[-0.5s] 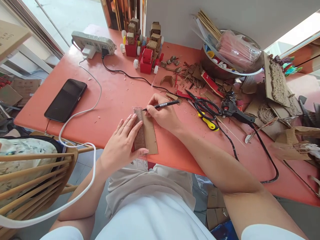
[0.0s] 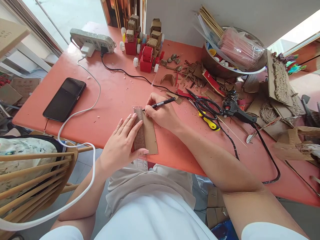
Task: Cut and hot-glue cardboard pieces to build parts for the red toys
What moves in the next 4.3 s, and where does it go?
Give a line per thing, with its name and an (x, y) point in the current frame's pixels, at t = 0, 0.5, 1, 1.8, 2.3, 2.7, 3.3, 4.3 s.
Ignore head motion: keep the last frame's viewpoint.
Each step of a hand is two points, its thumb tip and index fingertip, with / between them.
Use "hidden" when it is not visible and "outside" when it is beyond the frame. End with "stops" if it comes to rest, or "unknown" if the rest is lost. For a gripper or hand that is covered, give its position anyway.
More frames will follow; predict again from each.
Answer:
black marker pen: (160, 104) (158, 103) (158, 104) (158, 107) (159, 116) (159, 121) (157, 127) (175, 107)
right hand: (145, 107)/(148, 108) (145, 107)/(147, 107) (145, 107)/(147, 107) (144, 110)/(147, 110) (146, 123)/(147, 122) (146, 127)/(149, 126) (148, 135)/(150, 134) (154, 105)/(153, 106)

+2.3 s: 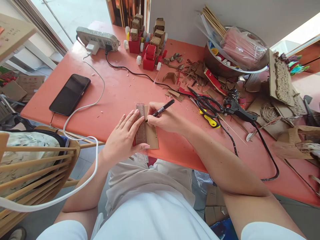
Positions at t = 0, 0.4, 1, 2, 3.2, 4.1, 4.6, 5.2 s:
notched brown cardboard piece: (148, 129) (148, 130) (147, 128) (147, 126) (142, 134) (176, 81) (190, 69) (226, 64)
black marker pen: (161, 110) (161, 114) (159, 121) (176, 102) (195, 107) stops
clear plastic ruler: (142, 131) (141, 132) (141, 133) (139, 132) (132, 105) stops
black-handled scissors: (206, 102) (206, 102) (206, 102) (206, 102) (206, 102) (207, 98) (238, 87) (281, 78)
left hand: (145, 144)/(144, 117) (147, 144)/(144, 118) (147, 145)/(144, 117) (144, 141)/(141, 116) (132, 131)/(148, 128) (178, 73)/(172, 70) (191, 60)/(187, 54) (194, 69)/(190, 64)
right hand: (148, 120)/(149, 118) (148, 123)/(150, 122) (149, 131)/(151, 130) (155, 102)/(155, 103) (145, 119)/(138, 117) (207, 106)/(204, 99) (212, 84)/(220, 92) (234, 84)/(237, 89)

